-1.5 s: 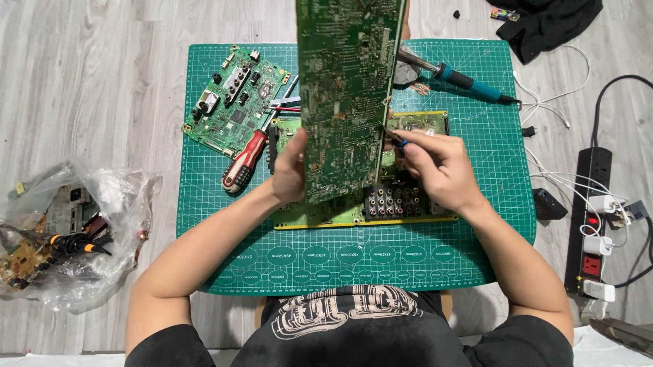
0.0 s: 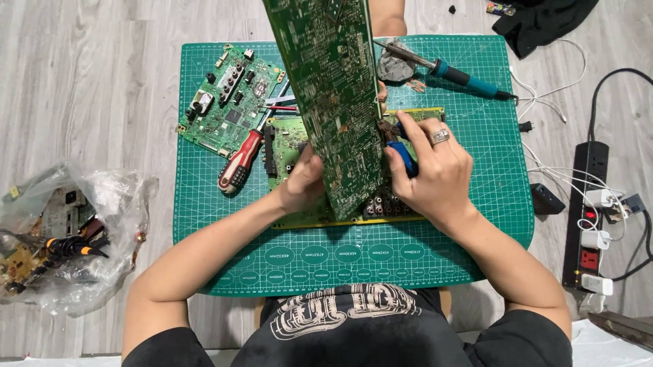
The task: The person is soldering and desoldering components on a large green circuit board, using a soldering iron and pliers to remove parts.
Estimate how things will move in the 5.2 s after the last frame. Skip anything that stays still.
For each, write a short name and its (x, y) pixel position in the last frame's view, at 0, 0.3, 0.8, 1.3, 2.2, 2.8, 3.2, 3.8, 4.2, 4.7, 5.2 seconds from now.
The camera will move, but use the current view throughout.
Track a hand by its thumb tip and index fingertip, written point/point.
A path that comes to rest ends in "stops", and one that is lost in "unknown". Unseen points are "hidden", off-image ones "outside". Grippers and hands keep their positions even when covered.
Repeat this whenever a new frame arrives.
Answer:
large green circuit board: (334, 96) (331, 94) (332, 94) (339, 91) (346, 86) (332, 95) (326, 97) (347, 92) (348, 95) (331, 94) (325, 97)
left hand: (325, 156)/(353, 117) (319, 144)/(361, 121) (318, 147)/(359, 117) (317, 154)/(362, 119) (295, 126)/(348, 111) (336, 169)/(367, 111) (351, 181)/(366, 110) (319, 154)/(366, 121) (302, 123)/(310, 152) (325, 158)/(355, 116) (349, 183)/(363, 103)
right hand: (386, 147)/(397, 114) (386, 148)/(397, 113) (386, 146)/(397, 112) (389, 148)/(396, 115) (413, 146)/(383, 150) (389, 148)/(398, 115) (387, 148)/(396, 114) (403, 141)/(387, 132) (420, 131)/(407, 174) (392, 145)/(396, 113) (389, 147)/(395, 118)

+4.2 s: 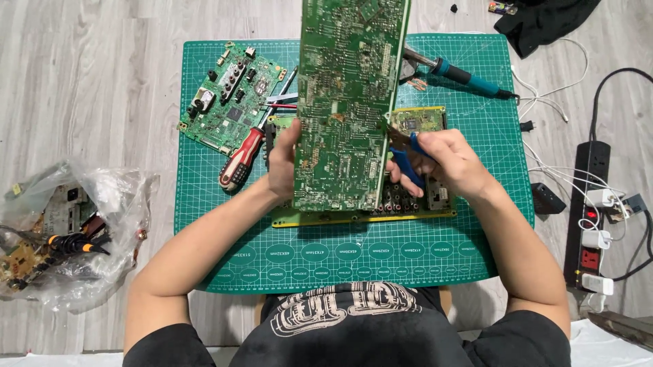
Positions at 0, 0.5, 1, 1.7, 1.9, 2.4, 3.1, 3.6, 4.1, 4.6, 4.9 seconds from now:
large green circuit board: (348, 94) (331, 93) (325, 96) (336, 94) (329, 92) (344, 95) (340, 93) (342, 94) (344, 94) (342, 95) (334, 95)
blue-handled cutting pliers: (406, 152) (409, 141) (399, 146) (406, 143) (413, 136) (420, 134) (420, 135) (417, 133) (418, 136) (414, 145) (409, 145)
left hand: (303, 122)/(311, 151) (325, 157)/(356, 115) (350, 182)/(364, 101) (308, 142)/(372, 107) (302, 134)/(361, 93) (313, 122)/(375, 130) (316, 126)/(377, 124) (319, 147)/(362, 97) (322, 152)/(367, 102) (320, 148)/(383, 115) (327, 162)/(372, 106)
right hand: (421, 129)/(407, 173) (393, 144)/(396, 112) (390, 145)/(395, 117) (415, 139)/(393, 138) (400, 142)/(401, 106) (402, 141)/(411, 97) (405, 140)/(412, 99) (404, 135)/(412, 100) (405, 137)/(412, 103) (395, 145)/(401, 112) (394, 145)/(401, 114)

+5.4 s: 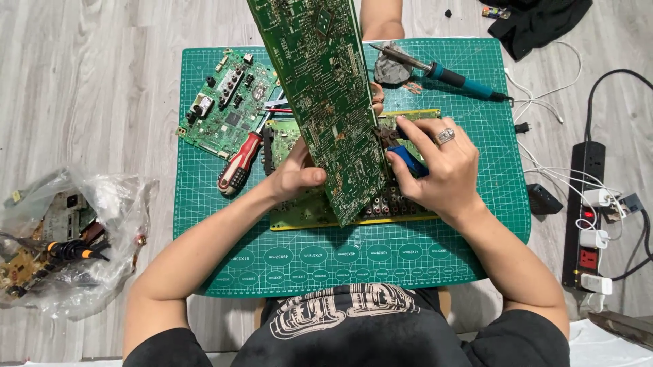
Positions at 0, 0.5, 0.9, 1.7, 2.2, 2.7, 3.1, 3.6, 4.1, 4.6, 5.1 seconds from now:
left hand: (327, 178)/(364, 107) (310, 172)/(371, 121) (313, 167)/(354, 92) (327, 176)/(363, 102) (310, 165)/(370, 109) (324, 177)/(362, 105) (325, 175)/(363, 107) (328, 179)/(364, 113) (341, 191)/(364, 106) (350, 192)/(367, 100) (351, 194)/(363, 104)
right hand: (388, 147)/(396, 119) (402, 150)/(388, 143) (390, 148)/(394, 118) (392, 149)/(388, 129) (394, 149)/(387, 125) (382, 155)/(388, 120) (383, 156)/(387, 122) (387, 155)/(389, 124) (380, 155)/(382, 121) (385, 154)/(393, 119) (380, 156)/(387, 123)

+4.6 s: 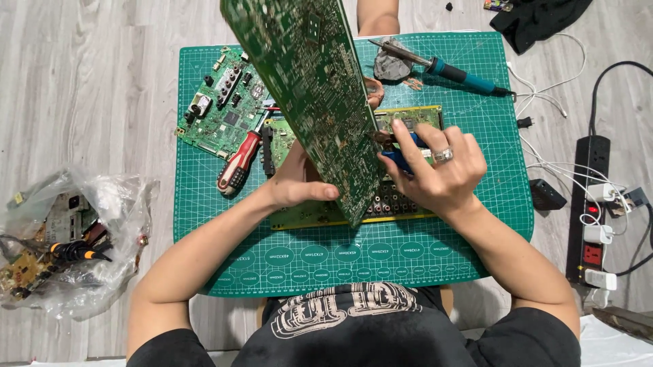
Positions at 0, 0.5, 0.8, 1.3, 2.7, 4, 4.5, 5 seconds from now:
large green circuit board: (313, 98) (314, 99) (322, 97) (346, 98) (330, 100) (297, 111) (307, 102) (316, 105)
blue-handled cutting pliers: (400, 149) (397, 153) (399, 155) (400, 169) (394, 162) (392, 156) (389, 152) (386, 156)
left hand: (349, 192)/(366, 97) (350, 194)/(362, 102) (335, 190)/(358, 105) (304, 177)/(368, 125) (312, 185)/(365, 107) (359, 216)/(369, 129) (345, 212)/(343, 133) (377, 207)/(366, 104)
right hand: (385, 153)/(393, 117) (380, 155)/(387, 121) (386, 156)/(380, 133) (404, 151)/(384, 165) (381, 166)/(379, 138) (377, 159)/(372, 126) stops

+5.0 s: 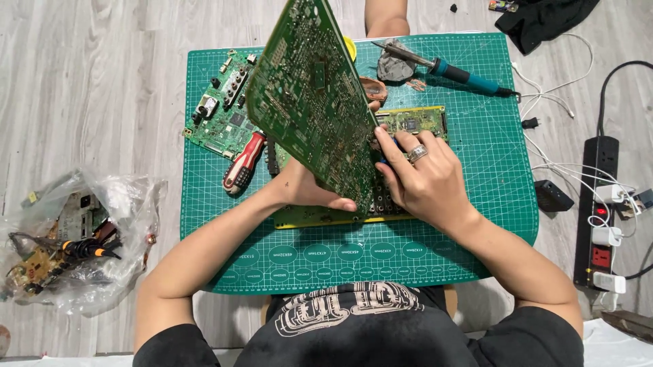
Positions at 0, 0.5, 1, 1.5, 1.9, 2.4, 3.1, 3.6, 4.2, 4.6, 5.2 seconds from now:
large green circuit board: (317, 106) (316, 103) (332, 99) (315, 103) (316, 106) (334, 103) (317, 102) (327, 102) (297, 80) (278, 76) (273, 67)
blue-handled cutting pliers: (388, 156) (387, 158) (392, 175) (393, 162) (391, 165) (396, 172) (394, 163) (397, 164) (412, 146) (388, 152) (388, 152)
left hand: (378, 207)/(367, 105) (369, 206)/(360, 111) (342, 213)/(358, 116) (358, 208)/(357, 110) (364, 208)/(359, 114) (345, 208)/(367, 111) (339, 190)/(363, 106) (335, 195)/(365, 107) (309, 135)/(303, 59) (297, 133)/(283, 59) (319, 147)/(282, 58)
right hand: (378, 161)/(376, 127) (382, 163)/(377, 131) (398, 154)/(391, 161) (375, 164)/(391, 148) (376, 162)/(389, 152) (397, 157)/(397, 162) (378, 163)/(401, 147) (389, 163)/(405, 153) (394, 149)/(417, 133) (374, 188)/(364, 181) (300, 337)/(292, 294)

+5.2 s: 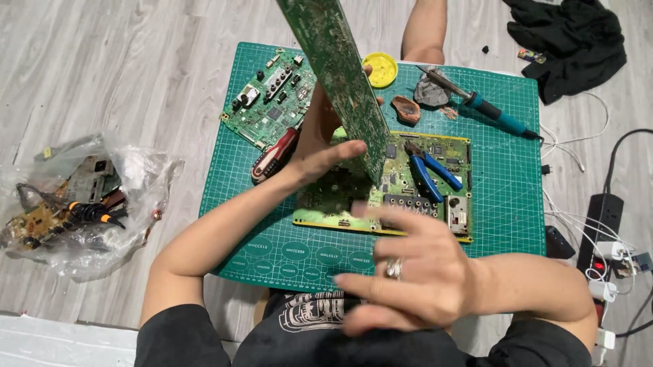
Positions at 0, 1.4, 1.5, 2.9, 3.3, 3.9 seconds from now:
large green circuit board: (342, 71) (357, 74) (355, 73) (357, 86) (356, 92) (349, 82)
left hand: (367, 152)/(350, 66) (377, 157)/(359, 72) (377, 157)/(362, 74) (376, 167)/(377, 86) (359, 156)/(371, 83) (308, 85)/(382, 83)
right hand: (343, 323)/(338, 282) (428, 366)/outside (415, 353)/outside (438, 346)/(427, 360) (424, 173)/(442, 160) (429, 188)/(445, 183)

